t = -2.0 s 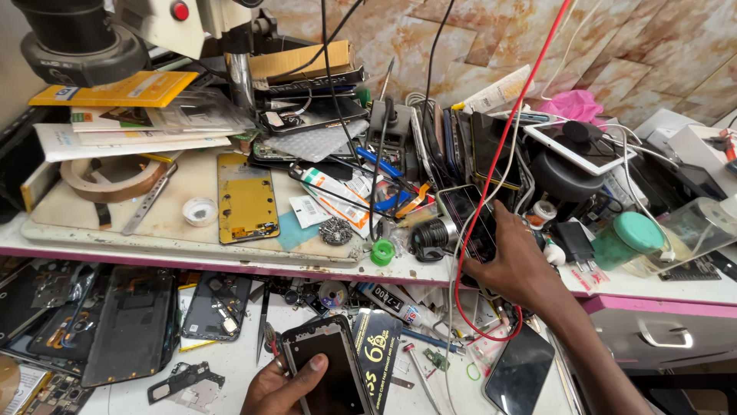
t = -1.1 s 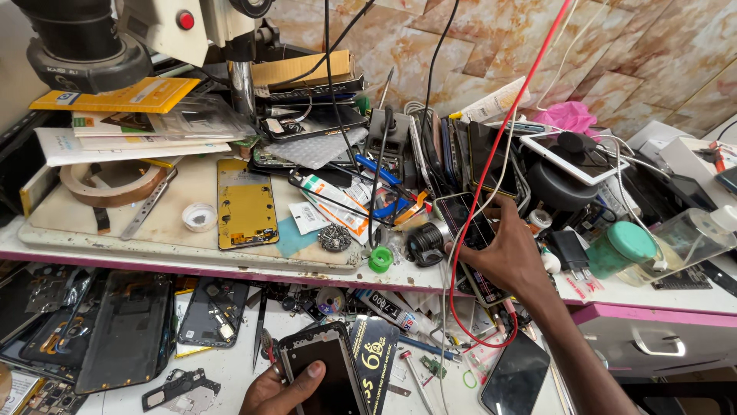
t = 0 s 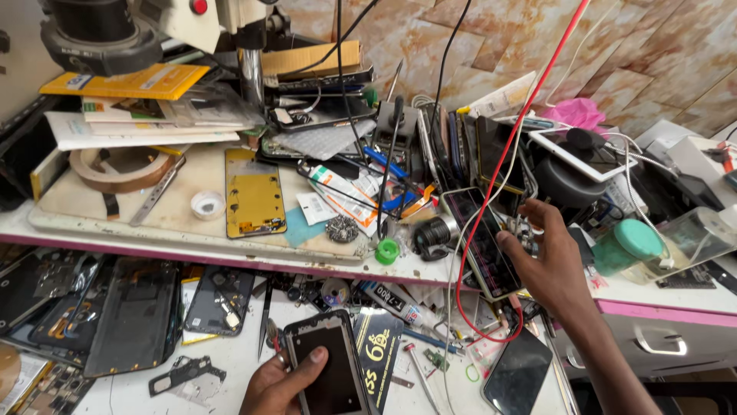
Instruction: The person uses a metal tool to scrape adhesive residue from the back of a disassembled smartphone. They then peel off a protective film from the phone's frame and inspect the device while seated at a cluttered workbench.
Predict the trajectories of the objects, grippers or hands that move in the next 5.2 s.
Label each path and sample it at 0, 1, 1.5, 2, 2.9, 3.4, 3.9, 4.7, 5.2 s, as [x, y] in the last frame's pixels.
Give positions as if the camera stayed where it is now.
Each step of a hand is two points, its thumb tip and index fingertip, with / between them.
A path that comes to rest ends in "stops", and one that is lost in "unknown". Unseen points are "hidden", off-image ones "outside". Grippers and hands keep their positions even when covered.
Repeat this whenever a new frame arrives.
disassembled smartphone frame: [329, 367] [329, 365] [329, 364] [328, 365] [328, 365] [326, 366] [329, 371] [336, 391] [334, 393]
right hand: [503, 233]/[530, 200] [515, 231]/[515, 195] [518, 234]/[517, 200] [514, 237]/[510, 203] [521, 237]/[520, 201] [515, 238]/[512, 201] [520, 229]/[533, 207] [434, 371]/[429, 364] [416, 393]/[429, 392]

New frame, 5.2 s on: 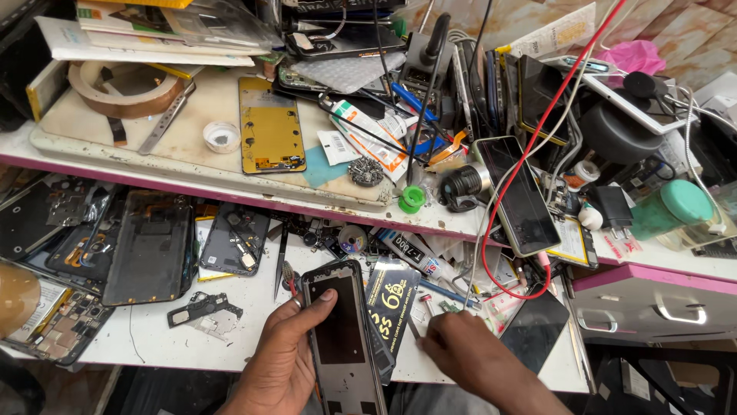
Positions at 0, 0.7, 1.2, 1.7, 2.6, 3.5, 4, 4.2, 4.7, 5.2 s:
disassembled smartphone frame: [344, 345] [345, 348] [347, 341] [362, 356] [369, 371] [364, 371] [367, 376] [363, 370] [359, 367] [354, 360]
small metal scraper blade: [415, 331] [416, 347] [419, 330] [403, 333] [399, 332] [401, 336] [405, 339] [410, 341] [397, 356] [396, 362]
left hand: [329, 289]/[341, 290] [328, 293]/[340, 293] [336, 300]/[347, 299] [366, 321]/[373, 308] [379, 335]/[383, 320] [392, 349]/[384, 353] [381, 345]/[381, 333] [361, 332]/[367, 314] [351, 319]/[361, 305] [337, 303]/[345, 286]
right hand: [423, 349]/[437, 348] [431, 369]/[411, 318] [425, 342]/[417, 318] [422, 326]/[405, 322] [410, 341]/[408, 321] [408, 346]/[412, 331] [418, 353]/[412, 332] [419, 359]/[417, 334] [413, 369]/[411, 352] [412, 372]/[409, 359]

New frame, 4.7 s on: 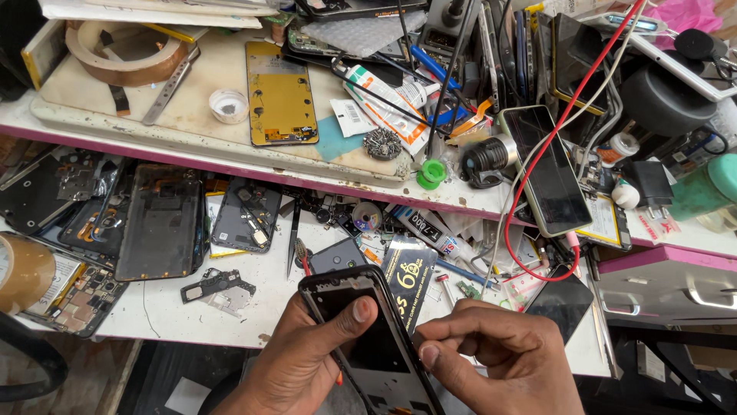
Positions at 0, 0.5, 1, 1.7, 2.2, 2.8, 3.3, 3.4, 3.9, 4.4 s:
disassembled smartphone frame: [373, 348] [367, 341] [358, 329] [355, 327] [339, 309] [329, 302] [334, 304] [332, 301] [326, 296] [324, 298]
small metal scraper blade: [415, 340] [414, 346] [412, 341] [411, 337] [411, 344] [405, 336] [408, 345] [407, 348] [401, 341] [398, 334]
left hand: [364, 300]/[375, 285] [350, 283]/[358, 265] [344, 277]/[350, 262] [342, 275]/[353, 266] [315, 255]/[329, 256] [318, 259]/[319, 241] [309, 248]/[326, 247] [308, 247]/[323, 246] [311, 252]/[311, 236] [314, 258]/[312, 235]
right hand: [428, 351]/[426, 333] [427, 354]/[424, 341] [426, 353]/[422, 335] [427, 347]/[419, 334] [427, 355]/[421, 343] [411, 349]/[410, 334] [420, 353]/[411, 343] [419, 357]/[410, 345] [409, 352]/[410, 339] [404, 347]/[405, 333]

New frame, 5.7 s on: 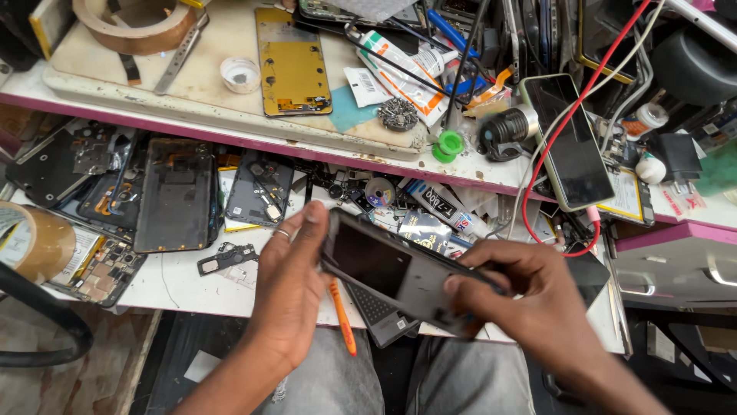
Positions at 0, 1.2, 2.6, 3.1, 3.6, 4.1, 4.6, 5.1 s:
disassembled smartphone frame: [403, 274] [430, 322] [425, 349] [432, 352] [427, 330] [422, 321] [392, 317] [377, 307]
small metal scraper blade: hidden [479, 294] [450, 300] [454, 304] [476, 288] [476, 293] [471, 282] [420, 338]
left hand: [321, 212]/[328, 202] [441, 332]/[427, 314] [439, 340]/[430, 330] [446, 348]/[433, 343] [432, 336]/[422, 321] [428, 324]/[414, 313] [387, 263]/[405, 261] [365, 240]/[381, 240]
right hand: [453, 289]/[457, 287] [495, 301]/[492, 282] [470, 311]/[457, 299] [479, 320]/[468, 309] [492, 301]/[480, 282] [496, 301]/[482, 283] [489, 293]/[471, 278] [436, 344]/[431, 329]

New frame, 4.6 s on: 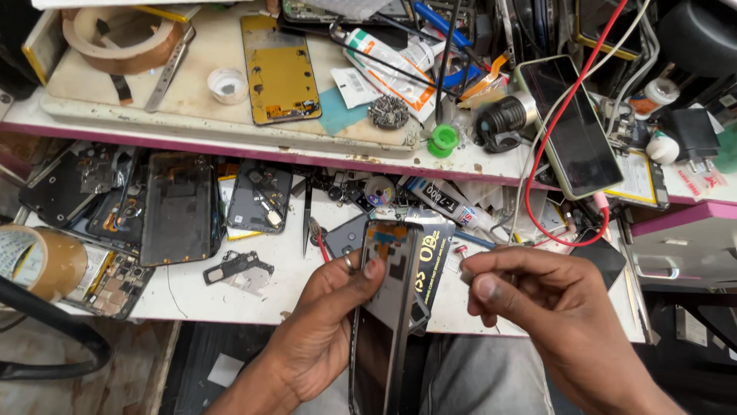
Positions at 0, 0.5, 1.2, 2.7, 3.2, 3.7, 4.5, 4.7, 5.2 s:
disassembled smartphone frame: [385, 317] [370, 307] [417, 316] [412, 328] [405, 322] [411, 329] [402, 332] [401, 330] [393, 326]
small metal scraper blade: [466, 277] [417, 336] [482, 289] [487, 283] [480, 286] [485, 272] [463, 270] [463, 266] [453, 266]
left hand: [376, 263]/[397, 259] [353, 240]/[371, 239] [426, 319]/[415, 311] [416, 314]/[408, 295] [410, 306]/[401, 293] [413, 303]/[405, 290] [401, 284]/[411, 272] [402, 285]/[403, 268] [398, 287]/[388, 270]
right hand: [485, 287]/[467, 272] [433, 341]/[429, 326] [497, 298]/[489, 277] [507, 287]/[492, 275] [495, 293]/[490, 273] [497, 283]/[489, 263] [474, 284]/[469, 267] [473, 280]/[472, 259] [462, 284]/[463, 261]

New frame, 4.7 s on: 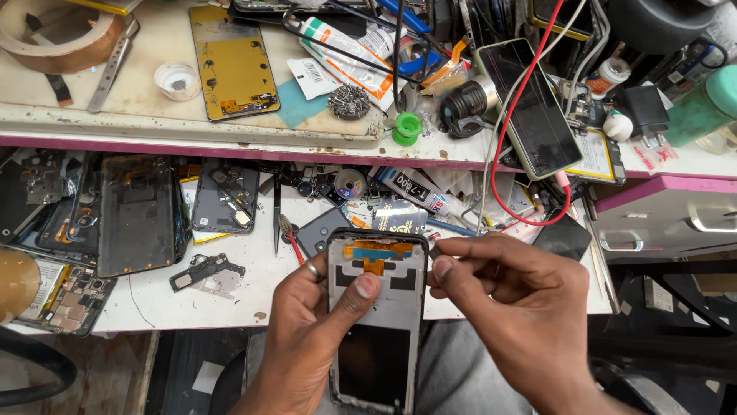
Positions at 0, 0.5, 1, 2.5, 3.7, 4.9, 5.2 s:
disassembled smartphone frame: [375, 323] [367, 320] [370, 321] [362, 320] [353, 302] [335, 287] [332, 289]
small metal scraper blade: [433, 254] [422, 254] [422, 261] [419, 269] [408, 289] [400, 295] [396, 301]
left hand: [373, 278]/[375, 261] [369, 280]/[360, 264] [380, 300]/[363, 285] [361, 289]/[350, 268] [353, 279]/[341, 261] [323, 260]/[314, 242] [316, 259]/[315, 243]
right hand: [443, 267]/[441, 247] [432, 272]/[431, 249] [428, 273]/[434, 256] [434, 284]/[425, 267] [415, 300]/[418, 283] [405, 324]/[407, 308] [408, 313]/[399, 304]

